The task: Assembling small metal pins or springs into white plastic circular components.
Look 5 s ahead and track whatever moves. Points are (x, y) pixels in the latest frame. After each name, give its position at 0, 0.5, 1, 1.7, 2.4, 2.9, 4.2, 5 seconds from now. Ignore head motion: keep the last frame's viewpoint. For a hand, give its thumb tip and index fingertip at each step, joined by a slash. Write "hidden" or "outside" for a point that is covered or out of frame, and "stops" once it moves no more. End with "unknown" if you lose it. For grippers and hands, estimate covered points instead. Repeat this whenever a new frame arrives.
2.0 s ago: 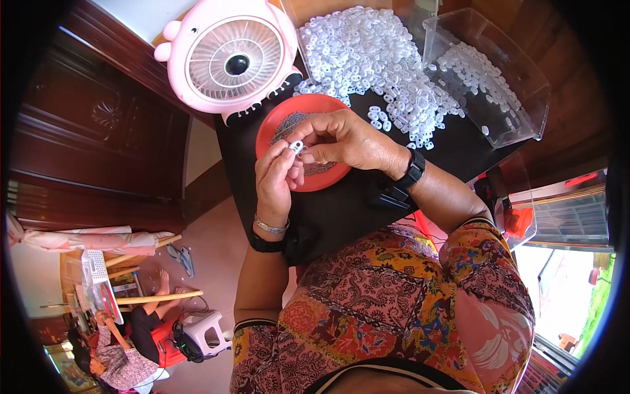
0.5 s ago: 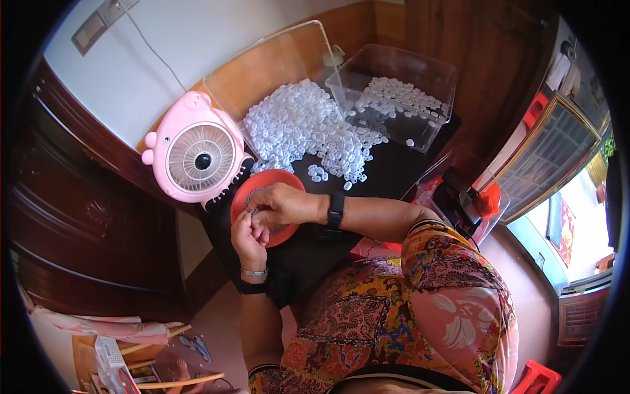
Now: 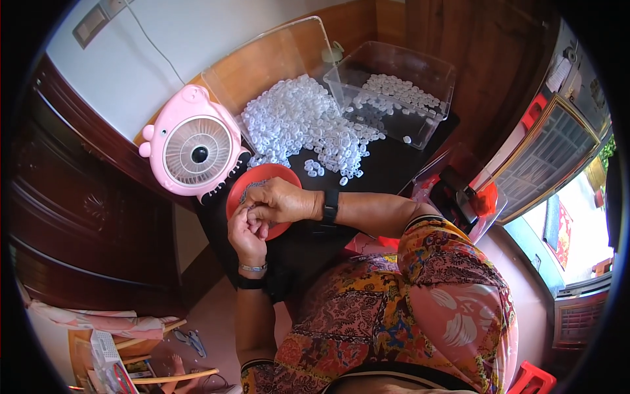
white plastic oval component: hidden (247, 211) (252, 212) (257, 216) (254, 211) (351, 47) hidden hidden
white plastic piece with two holes: hidden hidden hidden hidden hidden hidden (263, 179) (251, 205)
left hand: (241, 207)/(249, 219) (238, 210)/(245, 223) (242, 210)/(250, 223) (245, 213)/(257, 224) (244, 212)/(254, 221) (250, 209)/(257, 218) (255, 202)/(264, 208) (248, 205)/(256, 211)
right hand: (253, 217)/(251, 208) (254, 225)/(243, 210) (257, 224)/(249, 209) (261, 226)/(255, 214) (258, 221)/(251, 210) (342, 48)/(346, 33) (267, 179)/(263, 175) (261, 198)/(256, 195)

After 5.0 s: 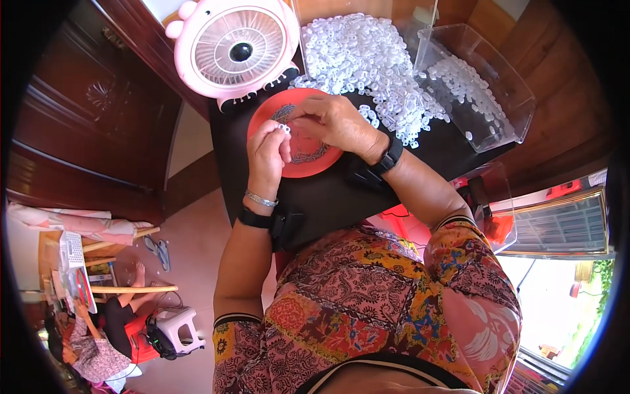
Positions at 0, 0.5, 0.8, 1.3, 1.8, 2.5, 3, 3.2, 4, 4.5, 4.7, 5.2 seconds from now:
right hand: (301, 126)/(296, 120) (307, 132)/(309, 129) (306, 124)/(308, 119) (310, 133)/(312, 128) (307, 124)/(306, 118) (298, 129)/(292, 128) (296, 120)/(297, 128) (295, 123)/(295, 129) (295, 124)/(299, 127) (386, 66)/(389, 66) (385, 82)/(386, 80) (315, 112)/(310, 109)

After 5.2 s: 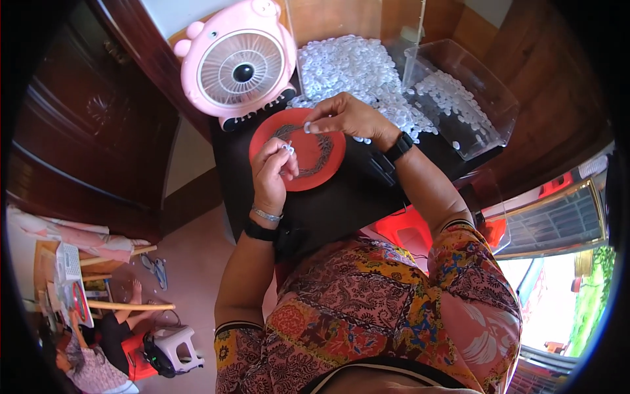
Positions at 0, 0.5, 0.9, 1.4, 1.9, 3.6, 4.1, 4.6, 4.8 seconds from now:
white plastic oval cap: (307, 127) (284, 142) (289, 138) (290, 138) (289, 139) stops
right hand: (312, 130)/(307, 127) (293, 146)/(286, 140) (298, 138)/(289, 131) (298, 139)/(291, 132) (297, 141)/(290, 135) (292, 145)/(288, 140) stops

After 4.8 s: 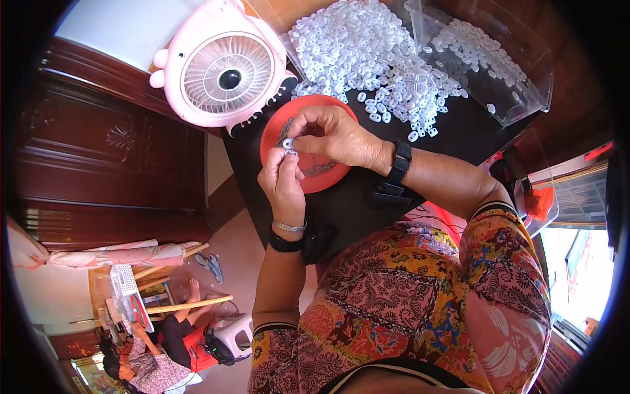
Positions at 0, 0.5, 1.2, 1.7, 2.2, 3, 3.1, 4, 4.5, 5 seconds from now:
left hand: (292, 153)/(294, 160) (291, 154)/(292, 159) (282, 152)/(288, 164) (286, 150)/(292, 162) (279, 147)/(292, 157) (286, 150)/(295, 160) stops
right hand: (294, 146)/(292, 141) (297, 136)/(292, 132) (298, 152)/(292, 147) (301, 150)/(286, 146) (296, 151)/(293, 150) (301, 149)/(295, 148) (300, 149)/(295, 149) (298, 135)/(290, 132) (297, 142)/(289, 138) (299, 132)/(292, 129)

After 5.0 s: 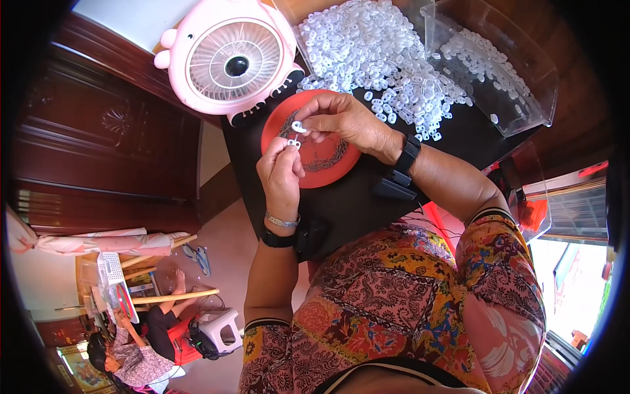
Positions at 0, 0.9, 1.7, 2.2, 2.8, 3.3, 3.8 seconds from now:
white plastic oval cap: (298, 126) (296, 130) (295, 136) (302, 145) hidden hidden hidden
left hand: (291, 147)/(296, 157) (293, 144)/(300, 155) (290, 141)/(302, 142) (292, 142)/(307, 142) (291, 143)/(307, 144) (277, 145)/(296, 149) (288, 144)/(300, 146)
right hand: (305, 124)/(298, 121) (305, 131)/(298, 126) (304, 148)/(296, 138) (305, 157)/(294, 138) (306, 155)/(307, 146) (349, 91)/(353, 69) (517, 159)/(516, 147)

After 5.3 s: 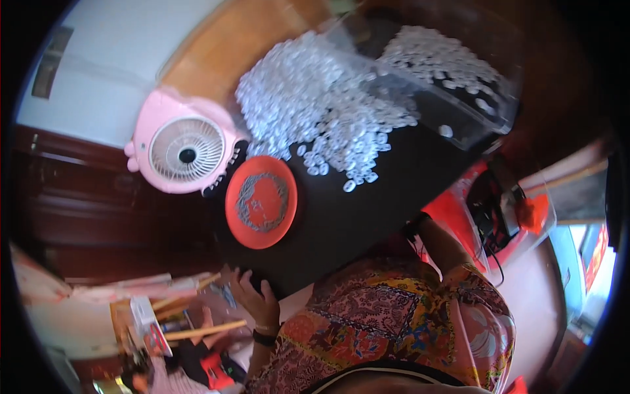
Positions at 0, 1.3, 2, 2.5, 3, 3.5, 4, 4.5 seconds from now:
left hand: (263, 284)/(250, 273) (266, 289)/(247, 275) (266, 289)/(248, 274) (269, 281)/(252, 268) (273, 276)/(260, 265) (275, 278)/(262, 267) unknown
right hand: (377, 217)/(378, 215) (340, 237)/(339, 237) (344, 226)/(342, 226) (373, 209)/(372, 209) (411, 232)/(412, 227) (375, 187)/(368, 177) (369, 167)/(370, 160) (365, 166)/(360, 160)

